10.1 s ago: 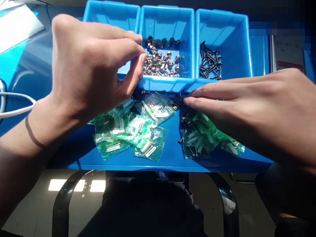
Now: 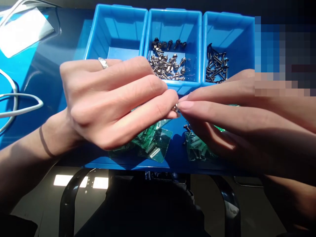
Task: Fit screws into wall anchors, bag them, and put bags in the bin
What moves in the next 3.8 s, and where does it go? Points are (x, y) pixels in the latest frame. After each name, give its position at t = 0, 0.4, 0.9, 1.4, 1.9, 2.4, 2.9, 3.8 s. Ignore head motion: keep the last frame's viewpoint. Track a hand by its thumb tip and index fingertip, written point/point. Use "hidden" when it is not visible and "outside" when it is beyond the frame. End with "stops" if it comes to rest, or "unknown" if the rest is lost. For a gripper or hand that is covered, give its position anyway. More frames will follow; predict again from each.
short silver screw: (176, 107) (179, 115) (181, 108) (184, 105) (187, 73) hidden hidden hidden
left hand: (146, 121)/(175, 95) (142, 136)/(186, 100) (144, 121)/(175, 96) unknown
right hand: (194, 117)/(179, 120) (196, 133)/(182, 115) (201, 127)/(180, 109) (193, 115)/(183, 110) (198, 81)/(192, 73) (183, 115)/(178, 105) (187, 108)/(180, 106) (185, 114)/(180, 106)

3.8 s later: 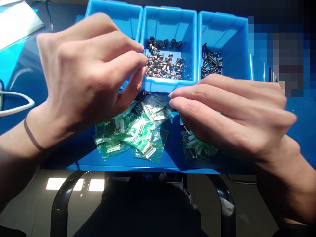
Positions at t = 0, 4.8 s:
left hand: (141, 86)/(140, 67) (155, 124)/(159, 86)
right hand: (181, 113)/(175, 104) (180, 122)/(172, 116)

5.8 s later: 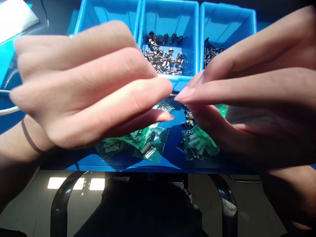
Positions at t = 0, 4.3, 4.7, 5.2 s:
left hand: (155, 116)/(158, 86) (135, 81)/(146, 60) (137, 86)/(149, 64) (136, 70)/(142, 54)
right hand: (190, 111)/(187, 109) (227, 103)/(213, 85) unknown

